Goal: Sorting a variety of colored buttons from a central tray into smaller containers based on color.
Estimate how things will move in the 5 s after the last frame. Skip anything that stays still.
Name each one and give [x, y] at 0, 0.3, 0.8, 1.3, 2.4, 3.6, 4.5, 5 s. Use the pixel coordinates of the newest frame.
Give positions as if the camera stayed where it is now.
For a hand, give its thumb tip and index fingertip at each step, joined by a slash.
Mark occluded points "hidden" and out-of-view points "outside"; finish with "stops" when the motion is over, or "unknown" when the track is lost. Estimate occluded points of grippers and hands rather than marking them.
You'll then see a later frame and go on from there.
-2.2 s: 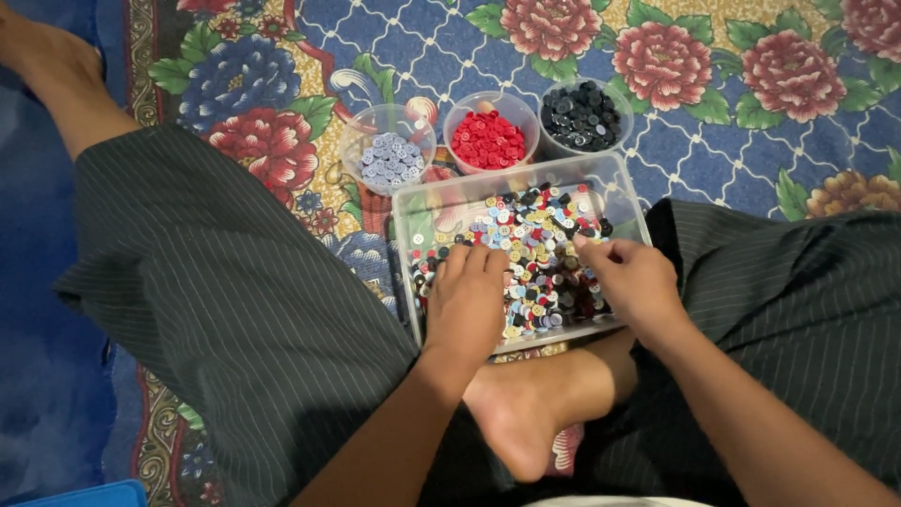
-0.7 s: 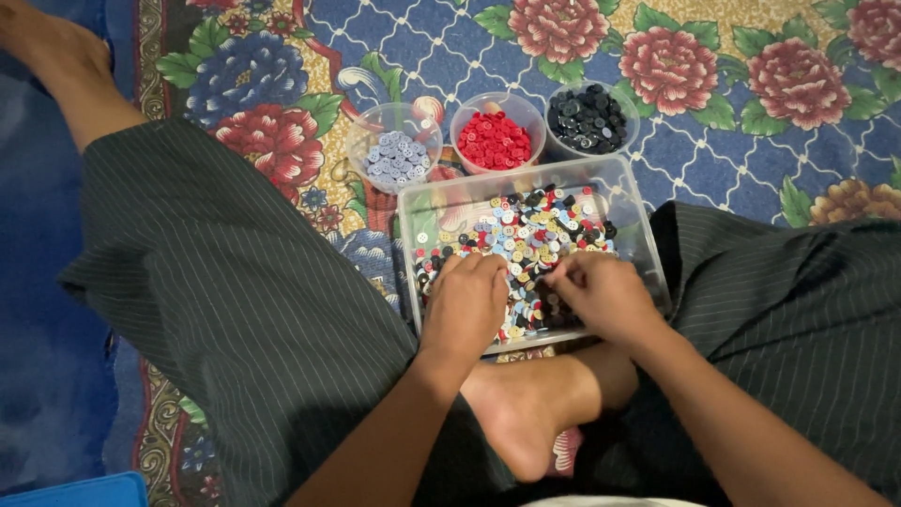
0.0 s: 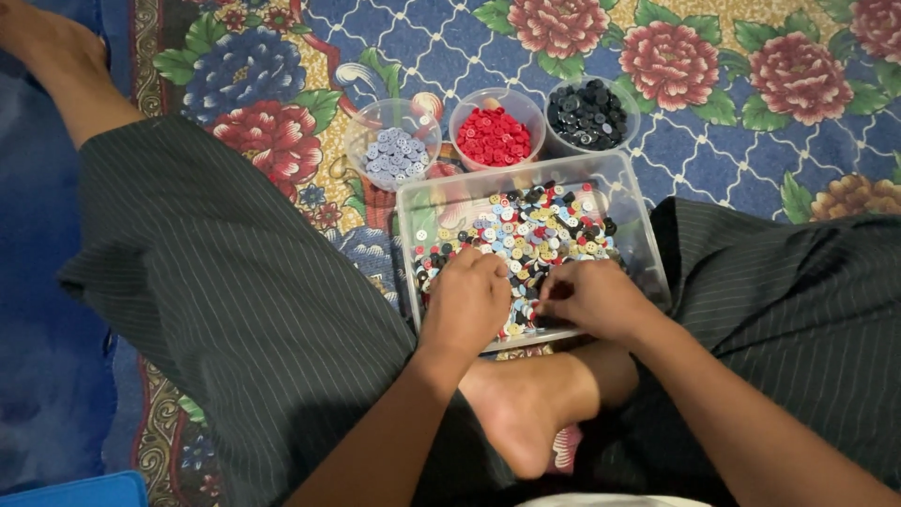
left hand: [498, 278]/[499, 279] [496, 280]/[493, 270] [499, 275]/[492, 278] [487, 269]/[484, 269] [535, 320]/[536, 307] [506, 282]/[505, 271] [506, 283]/[507, 277] [502, 266]/[504, 267]
right hand: [548, 312]/[547, 303] [555, 289]/[561, 284] [571, 277]/[564, 262] [538, 311]/[548, 302] [568, 267]/[562, 261] [539, 283]/[528, 275] [565, 251]/[558, 250] [525, 294]/[516, 285]

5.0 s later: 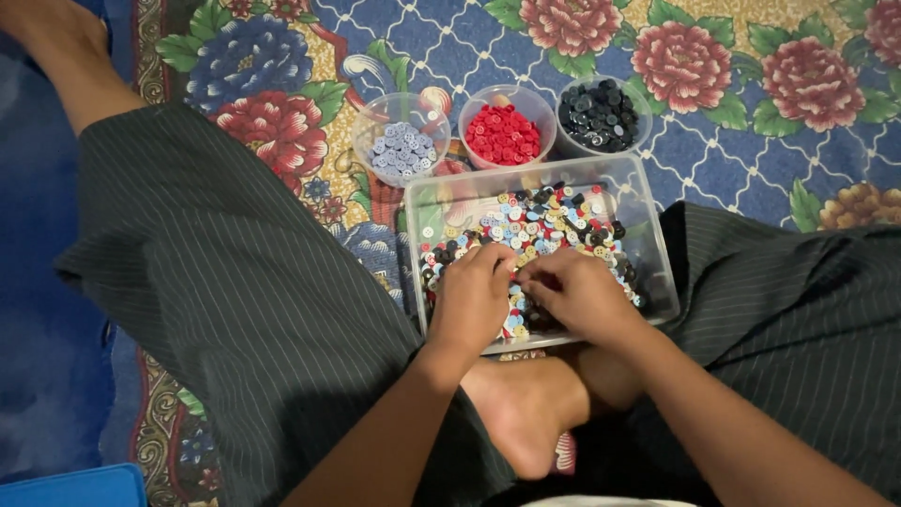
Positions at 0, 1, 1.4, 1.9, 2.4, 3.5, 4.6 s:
small bunch of red buttons: hidden hidden hidden hidden hidden [527, 264] [531, 125]
left hand: [509, 260]/[510, 261] [507, 273]/[512, 253] [513, 288]/[521, 255] [503, 272]/[514, 250] [504, 260]/[502, 262] [521, 266]/[521, 271] [520, 129]/[519, 139]
right hand: [531, 289]/[522, 280] [535, 291]/[537, 282] [531, 306]/[531, 291] [535, 296]/[535, 283] [523, 304]/[533, 292] [540, 284]/[535, 269] [534, 133]/[519, 130]

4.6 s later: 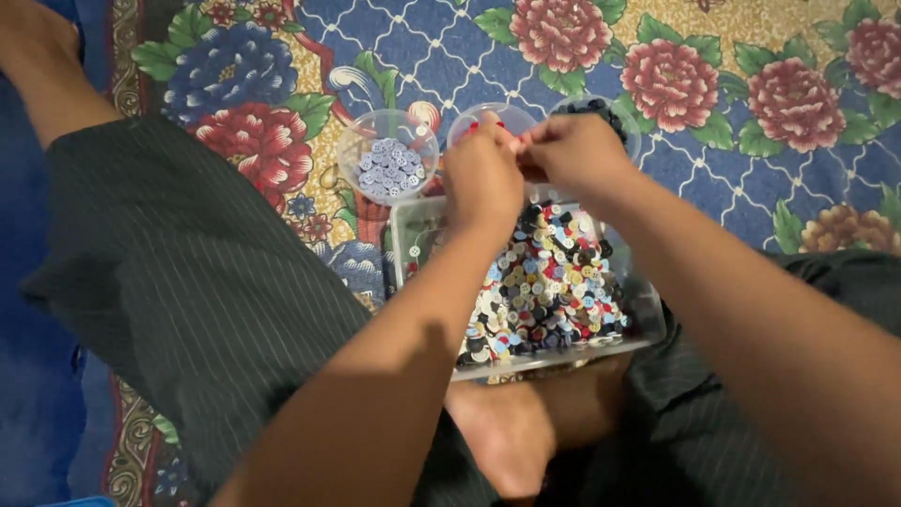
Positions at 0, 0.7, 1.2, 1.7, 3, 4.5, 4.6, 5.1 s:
left hand: [510, 146]/[509, 157] [500, 206]/[497, 225] [509, 314]/[506, 294] [511, 321]/[509, 307] [519, 304]/[509, 301] [514, 309]/[511, 305] [513, 310]/[512, 299] [516, 308]/[505, 310]
right hand: [525, 150]/[510, 146] [534, 172]/[535, 191] [529, 312]/[524, 280] [559, 307]/[559, 293] [546, 305]/[535, 276] [532, 313]/[526, 305] stops

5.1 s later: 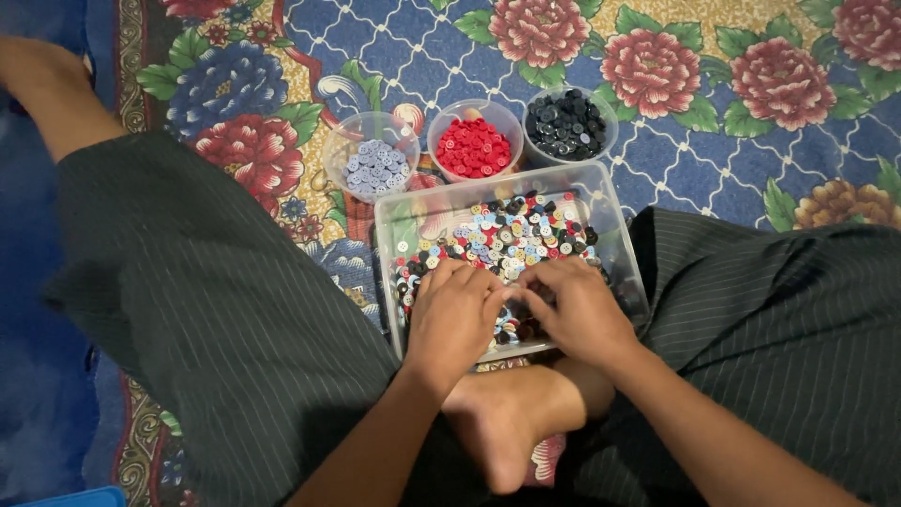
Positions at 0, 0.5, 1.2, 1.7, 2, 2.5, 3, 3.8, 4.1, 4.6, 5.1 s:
left hand: [505, 292]/[496, 296] [492, 288]/[481, 271] [505, 311]/[493, 299] [504, 294]/[499, 286] [503, 288]/[500, 279] [506, 296]/[489, 291] [503, 291]/[498, 294] [491, 296]/[489, 286] [494, 294]/[487, 293] [478, 283]/[469, 262] [500, 306]/[495, 302]
right hand: [523, 298]/[522, 292] [539, 280]/[547, 244] [526, 302]/[520, 282] [539, 291]/[523, 270] [540, 288]/[525, 261] [528, 277]/[523, 265] [524, 281]/[523, 274] [529, 330]/[524, 292] [514, 311]/[509, 289] [549, 269]/[537, 253] [537, 291]/[522, 281]

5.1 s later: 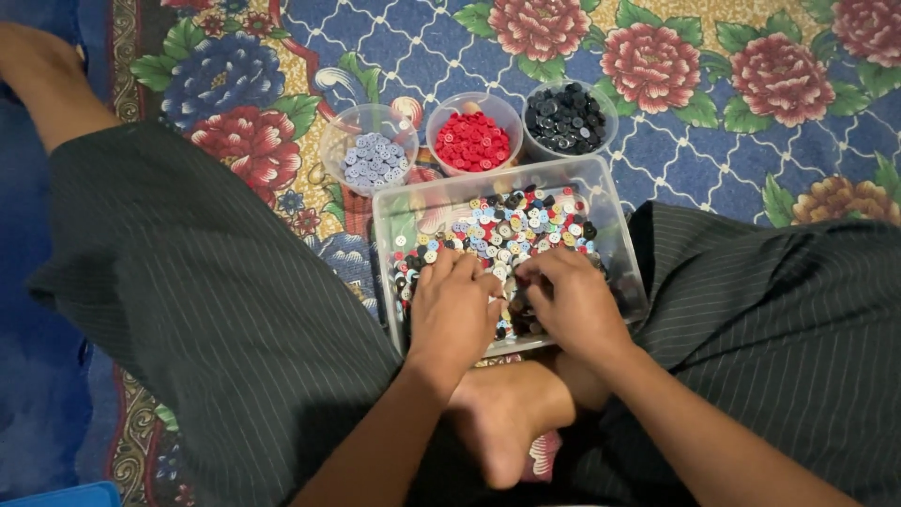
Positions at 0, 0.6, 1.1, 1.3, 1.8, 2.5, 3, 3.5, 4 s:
left hand: [499, 303]/[494, 300] [481, 291]/[478, 288] [498, 281]/[494, 278] [498, 281]/[489, 277] [502, 289]/[507, 271] [505, 305]/[501, 289] [485, 279]/[490, 275] [490, 287]/[489, 281] [493, 299]/[486, 298]
right hand: [537, 289]/[522, 278] [520, 296]/[518, 277] [542, 269]/[544, 262] [531, 271]/[531, 263] [524, 287]/[519, 279] [516, 293]/[512, 282] [527, 281]/[516, 264] [537, 274]/[527, 258] [532, 272]/[527, 262]

